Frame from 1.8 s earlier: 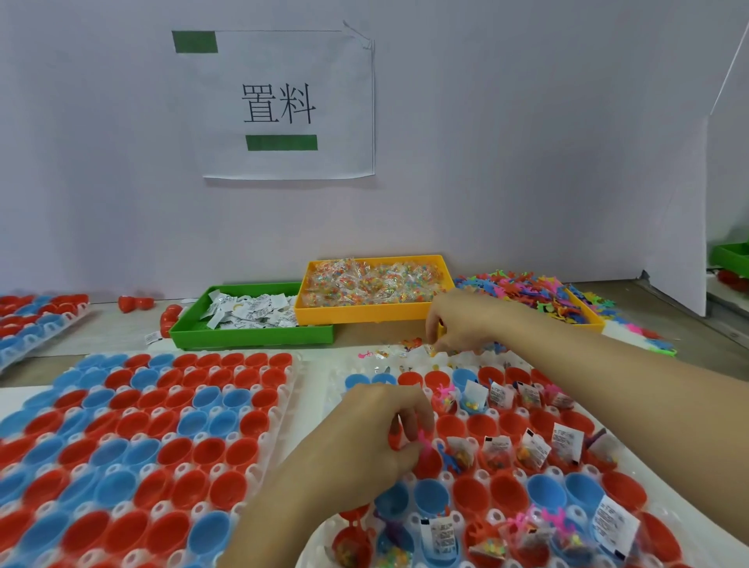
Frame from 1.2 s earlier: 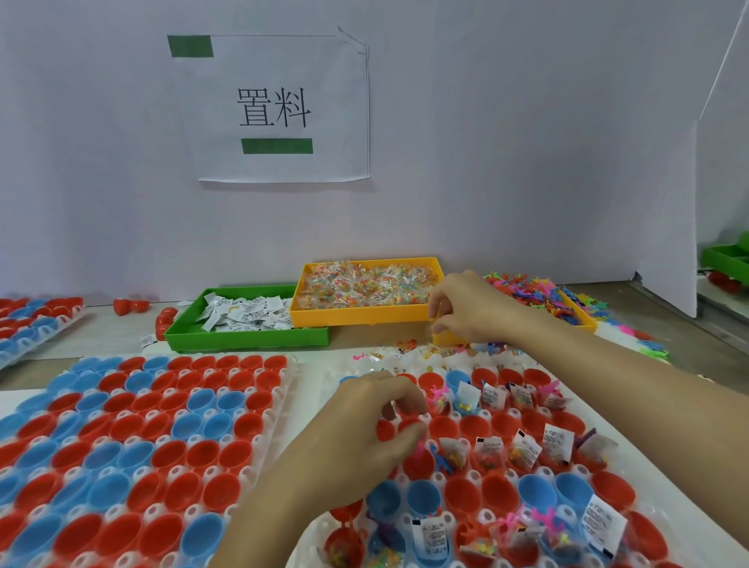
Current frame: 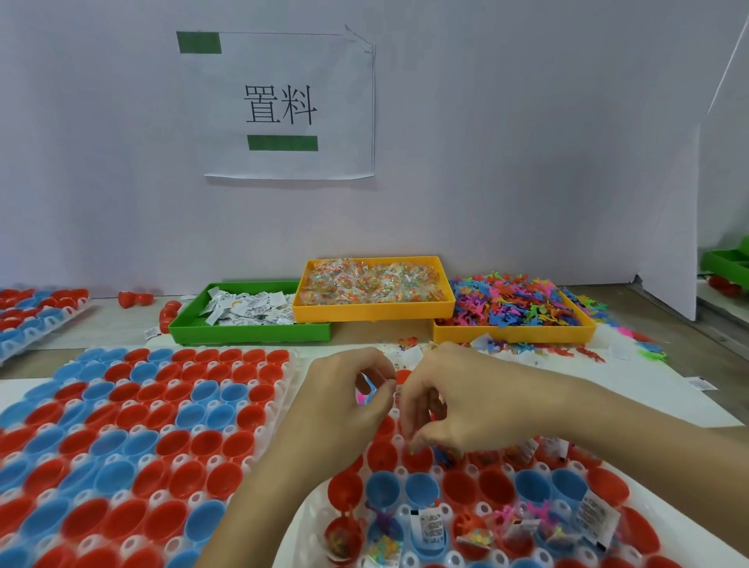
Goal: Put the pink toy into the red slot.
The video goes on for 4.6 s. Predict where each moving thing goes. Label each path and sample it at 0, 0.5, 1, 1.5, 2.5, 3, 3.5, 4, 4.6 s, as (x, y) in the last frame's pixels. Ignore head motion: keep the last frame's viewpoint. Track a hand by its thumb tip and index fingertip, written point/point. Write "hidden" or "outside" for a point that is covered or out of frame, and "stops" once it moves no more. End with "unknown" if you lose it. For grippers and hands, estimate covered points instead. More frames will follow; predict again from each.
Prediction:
small white sachet: hidden hidden hidden hidden hidden hidden hidden (389, 334) (397, 358)
left hand: (390, 379)/(400, 390) (390, 378)/(400, 387) (385, 374)/(397, 385) (386, 376)/(397, 387) (380, 372)/(392, 385) (372, 363)/(382, 374) (374, 362)/(384, 374) (391, 346)/(383, 328) (399, 359)/(400, 366)
right hand: (413, 429)/(405, 436) (414, 431)/(401, 442) (405, 426)/(402, 432) (405, 437)/(404, 441) (453, 332)/(451, 341) (435, 330)/(428, 320) (439, 331)/(436, 331) (401, 323)/(402, 339) (400, 347)/(397, 349)

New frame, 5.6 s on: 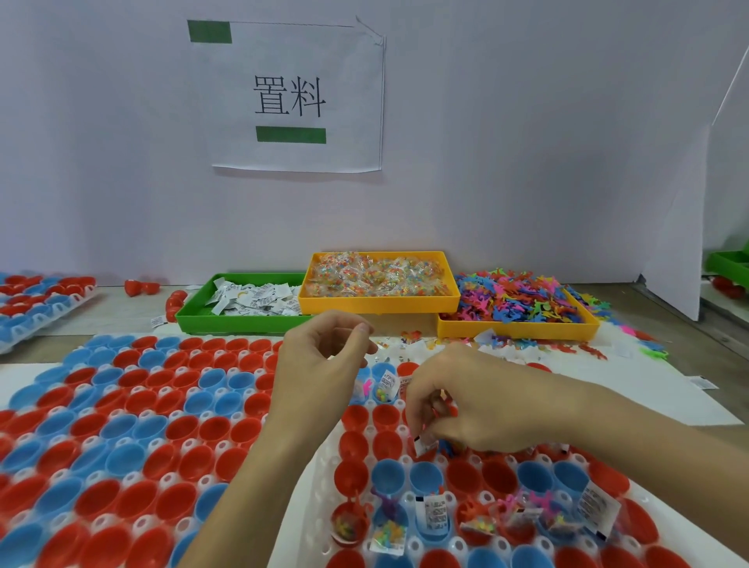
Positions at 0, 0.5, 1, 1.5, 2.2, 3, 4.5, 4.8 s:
left hand: (362, 324)/(375, 330) (368, 329)/(382, 334) (372, 330)/(385, 335) (423, 417)/(420, 389) (438, 436)/(431, 401) (420, 367)/(404, 324) (463, 400)/(462, 373) (449, 369)/(461, 380)
right hand: (420, 430)/(413, 438) (413, 438)/(412, 442) (420, 421)/(406, 425) (444, 413)/(425, 418) (470, 367)/(445, 383) (587, 351)/(587, 348) (480, 373)/(462, 369) (483, 388)/(462, 380)

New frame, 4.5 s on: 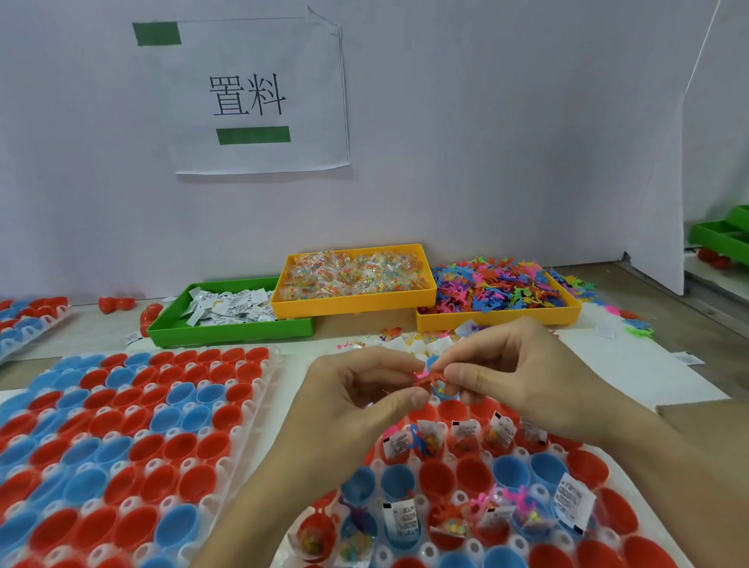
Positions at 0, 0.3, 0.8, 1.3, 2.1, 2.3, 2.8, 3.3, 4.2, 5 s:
red plastic toy: (427, 377) (423, 378) (371, 354) (345, 330) hidden hidden hidden (340, 329) stops
pink plastic toy: (343, 347) (343, 347) (343, 347) (343, 347) (343, 347) (348, 346) (354, 324) (363, 443) stops
left hand: (426, 399)/(426, 371) (410, 368)/(424, 378) (363, 358)/(364, 355) (336, 330)/(341, 332) (338, 348)/(353, 339) (338, 347)/(348, 348) (350, 331)/(350, 327) (361, 425)/(371, 429) (374, 329)/(359, 323) (363, 309)/(365, 308)
right hand: (444, 369)/(426, 366) (446, 385)/(427, 377) (471, 341)/(452, 338) (504, 326)/(487, 327) (512, 320)/(496, 318) (515, 319)/(499, 318) (515, 318)/(496, 314) (512, 321)/(493, 318) (516, 319)/(499, 314) (515, 318)/(500, 315)

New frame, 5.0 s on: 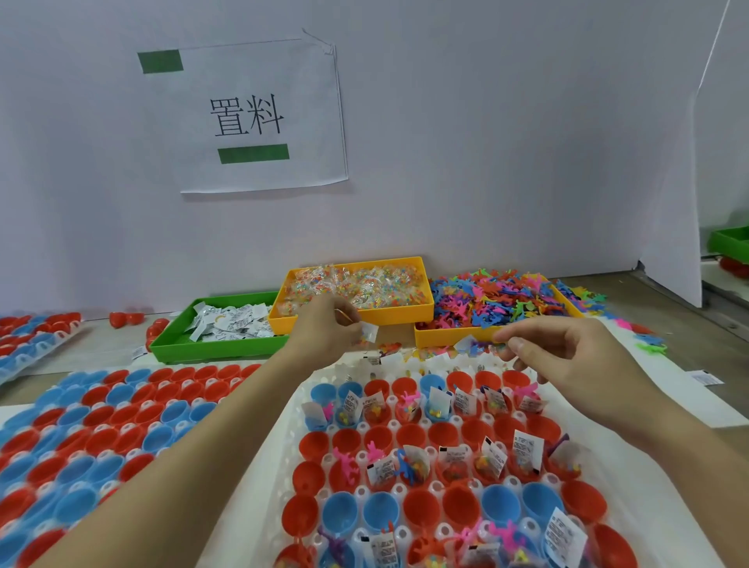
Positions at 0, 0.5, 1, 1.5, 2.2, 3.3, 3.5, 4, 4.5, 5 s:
clear bag of colorful beads: hidden (426, 394) (422, 403) (333, 414) (352, 387) (412, 391) (417, 392) (411, 387) (400, 395) hidden
small white sachet: (367, 333) (442, 386) (449, 399) (467, 388) (468, 383) (424, 387) (428, 389) (419, 380) (414, 377) (435, 391)
left hand: (358, 326)/(359, 324) (416, 374)/(427, 378) (412, 389)/(424, 388) (329, 402)/(339, 408) (364, 392)/(360, 382) (413, 388)/(422, 380) (407, 391)/(424, 375) (404, 387)/(418, 371) (402, 386)/(400, 375) (357, 454)/(362, 451)
right hand: (509, 337)/(490, 334) (474, 385)/(450, 365) (452, 395)/(450, 389) (471, 380)/(463, 377) (469, 371)/(456, 357) (416, 384)/(409, 387) (422, 380)/(415, 396) (423, 379)/(405, 388) (429, 384)/(407, 373) (435, 387)/(421, 360)

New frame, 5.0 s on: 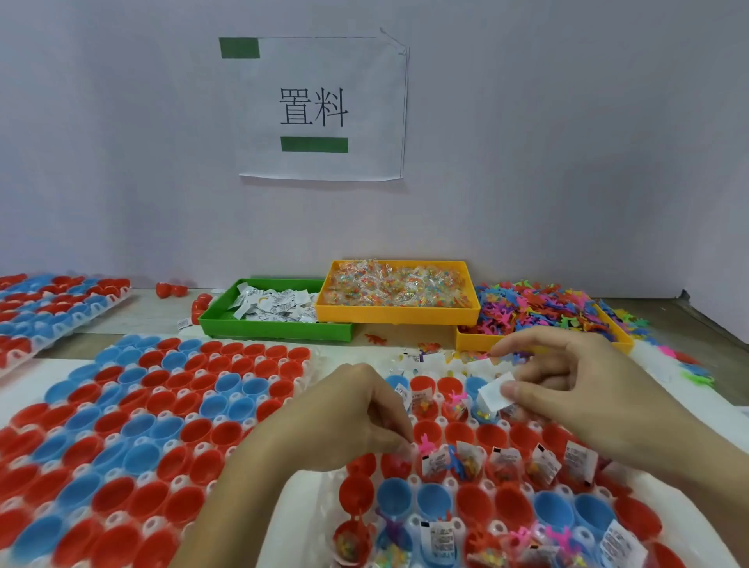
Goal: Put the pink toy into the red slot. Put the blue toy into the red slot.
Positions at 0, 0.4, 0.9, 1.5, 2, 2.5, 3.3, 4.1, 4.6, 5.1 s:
small white sachet: (497, 392) (438, 442) (397, 463) stops
red plastic toy: hidden hidden hidden hidden hidden hidden (593, 367) (593, 367) (583, 360) (571, 352)
left hand: (411, 444)/(416, 442) (407, 445)/(413, 439) (398, 438)/(413, 435) (398, 437)/(411, 434) (398, 438)/(411, 432) (406, 444)/(416, 436) (408, 435)/(418, 438) (394, 356)/(403, 377) (392, 347)/(402, 366) (439, 355)/(448, 376)
right hand: (497, 389)/(487, 361) (427, 421)/(420, 422) (390, 447)/(392, 459) (385, 452)/(380, 459) (380, 443)/(376, 446) (515, 349)/(507, 348) (618, 364)/(602, 361) (607, 372)/(590, 365) (602, 385)/(597, 374) (574, 344)/(573, 341)

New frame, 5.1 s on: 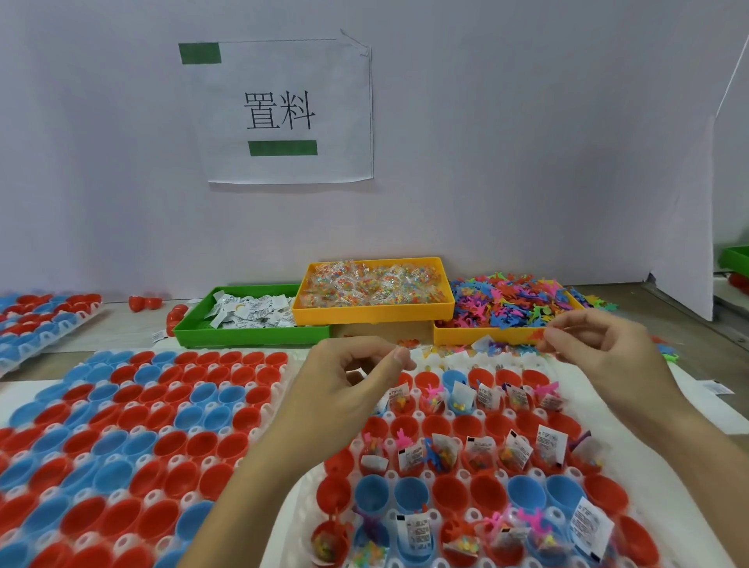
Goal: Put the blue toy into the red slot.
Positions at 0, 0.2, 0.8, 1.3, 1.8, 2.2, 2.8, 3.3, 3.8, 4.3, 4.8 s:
red plastic toy: (540, 338) (483, 371) (476, 361) (351, 408) (347, 442) (355, 446) hidden hidden hidden hidden hidden
clear bag of colorful beads: hidden hidden hidden hidden hidden hidden hidden hidden (530, 339) (480, 370) (470, 393)
left hand: (405, 349)/(418, 370) (438, 370)/(442, 359) (468, 363)/(477, 359) (355, 390)/(360, 390) (352, 427)/(356, 444) (349, 436)/(360, 440) (342, 397)/(353, 408) (340, 392)/(352, 402) (369, 372)/(384, 380) (490, 388)/(480, 373) (452, 375)/(471, 377)
right hand: (542, 331)/(540, 328) (502, 363)/(492, 356) (487, 376)/(481, 367) (526, 338)/(512, 334) (564, 331)/(549, 328) (574, 350)/(553, 348) (576, 362)/(540, 352) (552, 370)/(544, 361) (532, 319)/(524, 321) (489, 362)/(476, 360) (475, 379)/(467, 371)

